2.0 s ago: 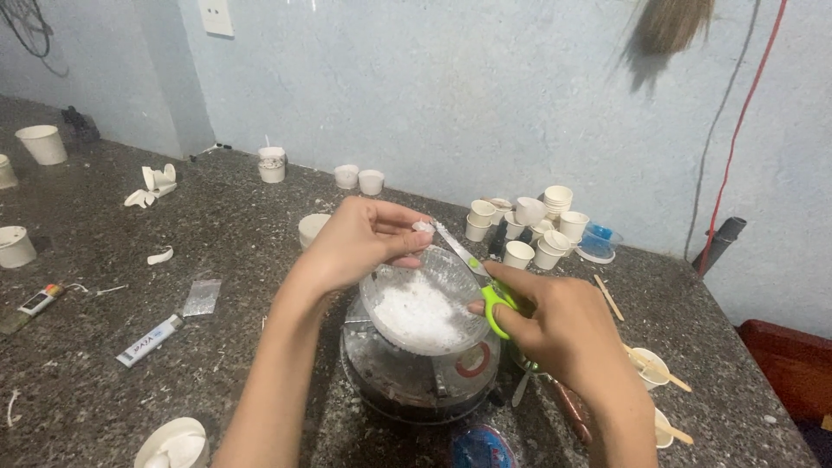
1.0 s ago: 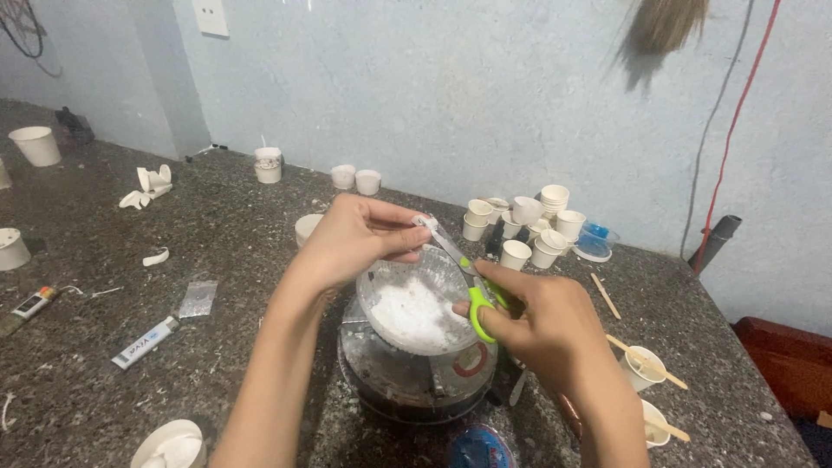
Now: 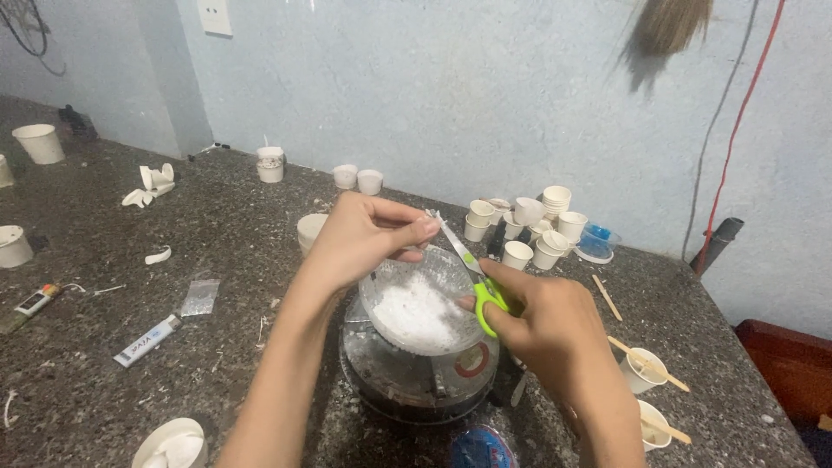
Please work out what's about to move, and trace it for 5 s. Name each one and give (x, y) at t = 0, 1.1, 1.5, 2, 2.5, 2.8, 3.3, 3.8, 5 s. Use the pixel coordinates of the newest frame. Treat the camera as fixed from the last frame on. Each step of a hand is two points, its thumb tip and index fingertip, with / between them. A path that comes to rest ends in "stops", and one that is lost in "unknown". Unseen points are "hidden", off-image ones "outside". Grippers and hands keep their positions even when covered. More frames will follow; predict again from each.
right hand: (487, 306)/(483, 264) (482, 312)/(480, 268) (479, 311)/(475, 282) (486, 310)/(481, 268) (475, 313)/(484, 268) (477, 314)/(479, 270) (479, 310)/(478, 285) (466, 296)/(467, 271) (473, 311)/(477, 272)

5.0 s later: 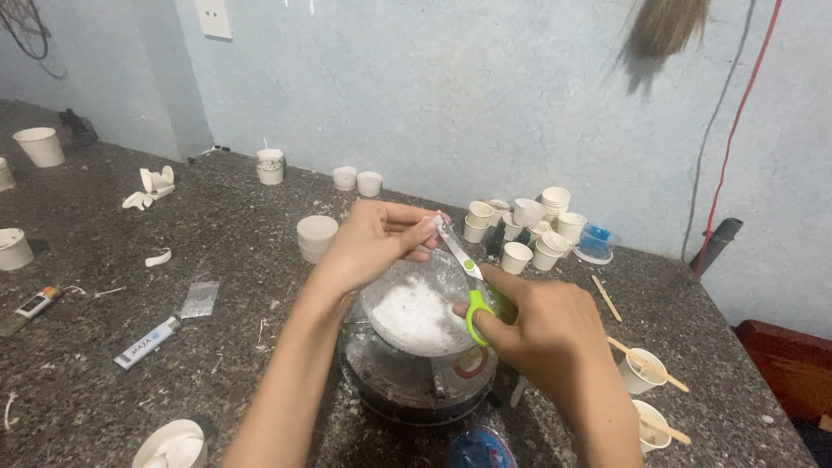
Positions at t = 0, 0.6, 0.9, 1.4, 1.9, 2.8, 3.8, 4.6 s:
small white chunk: (435, 221) (438, 217) (440, 216) (440, 213) (432, 213) stops
right hand: (473, 312)/(477, 273) (487, 306)/(490, 265) (489, 306)/(492, 260) (470, 309)/(475, 265) (476, 308)/(493, 315) (459, 304)/(475, 270) (475, 309)/(470, 269) (466, 306)/(478, 263)

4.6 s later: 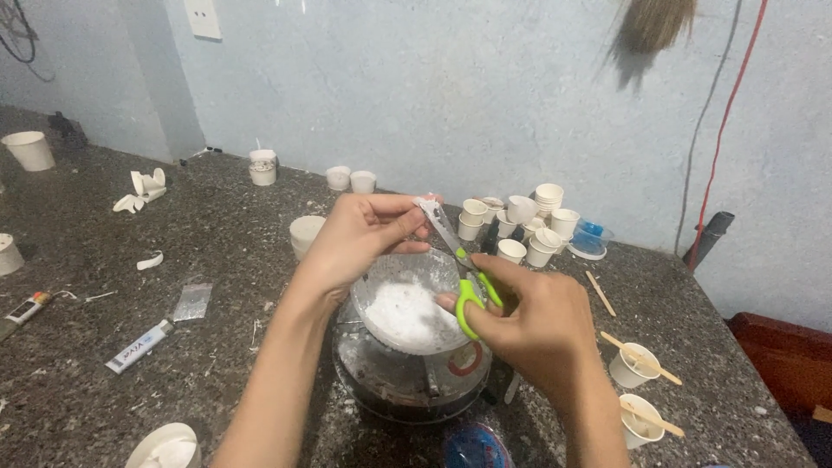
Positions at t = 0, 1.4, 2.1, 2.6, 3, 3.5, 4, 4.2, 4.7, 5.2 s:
left hand: (429, 220)/(436, 215) (419, 227)/(425, 212) (416, 230)/(423, 218) (411, 219)/(423, 220) (423, 225)/(435, 229) (422, 224)/(432, 221) (422, 224)/(432, 233) (418, 221)/(432, 230) (422, 217)/(427, 225) (426, 213)/(431, 205)
right hand: (459, 305)/(471, 261) (462, 305)/(465, 262) (447, 307)/(460, 263) (453, 304)/(456, 259) (444, 305)/(464, 260) (451, 304)/(463, 262) (465, 306)/(462, 278) (468, 306)/(464, 267) (452, 303)/(458, 279) (449, 299)/(465, 258)

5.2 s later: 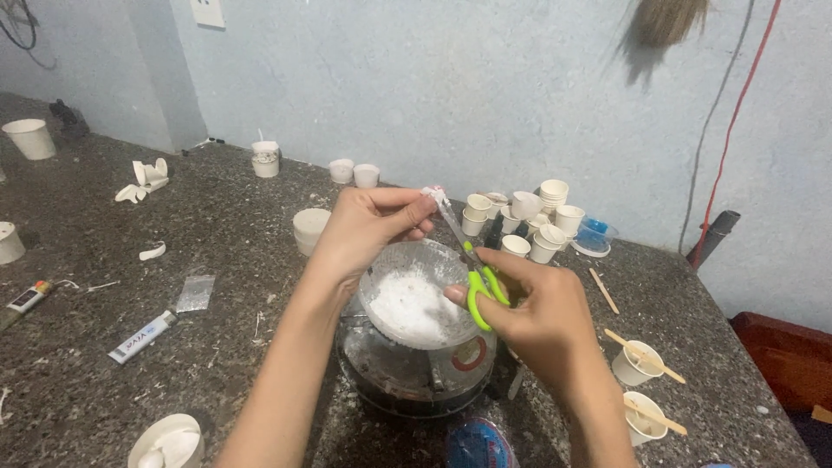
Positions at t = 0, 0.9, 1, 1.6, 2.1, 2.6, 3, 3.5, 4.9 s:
left hand: (433, 207)/(438, 200) (434, 208)/(435, 199) (433, 209)/(434, 198) (427, 205)/(432, 197) (431, 216)/(437, 213) (433, 219)/(439, 214) (434, 214)/(441, 211) (445, 217)/(450, 212) (439, 224)/(441, 214)
right hand: (457, 294)/(472, 253) (480, 300)/(472, 257) (477, 300)/(471, 258) (451, 295)/(460, 261) (461, 294)/(470, 254) (457, 293)/(472, 261) (470, 295)/(472, 255) (467, 303)/(486, 259) (460, 302)/(468, 271)

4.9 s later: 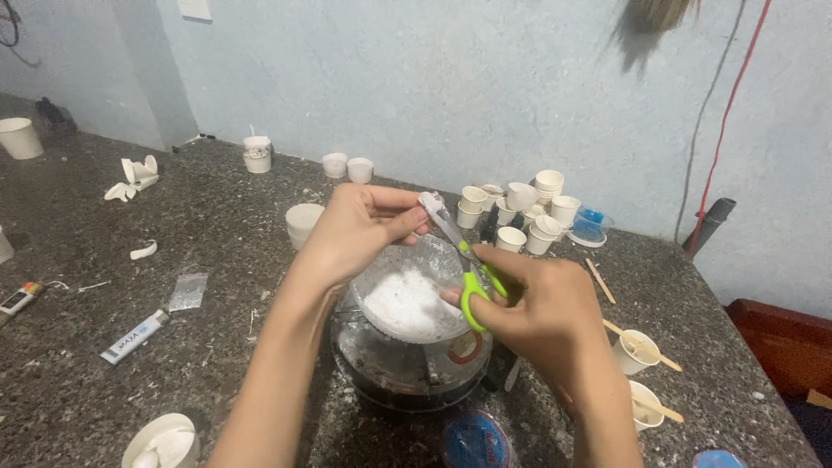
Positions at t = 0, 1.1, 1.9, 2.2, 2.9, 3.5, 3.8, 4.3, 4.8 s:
small white chunk: (429, 202) (425, 201) (423, 198) (422, 196) (425, 204) (429, 208) (424, 205) (418, 207) (414, 213)
left hand: (432, 217)/(435, 207) (433, 216)/(437, 210) (430, 210)/(435, 203) (429, 211)/(436, 204) (428, 221)/(433, 218) (432, 224)/(433, 207) (424, 219)/(428, 209) (415, 212)/(426, 205) (411, 225)/(422, 207)
right hand: (455, 296)/(462, 264) (457, 296)/(461, 263) (453, 299)/(457, 252) (447, 292)/(457, 249) (453, 291)/(461, 248) (458, 297)/(465, 253) (453, 291)/(463, 251) (459, 288)/(477, 241) (476, 289)/(459, 238)

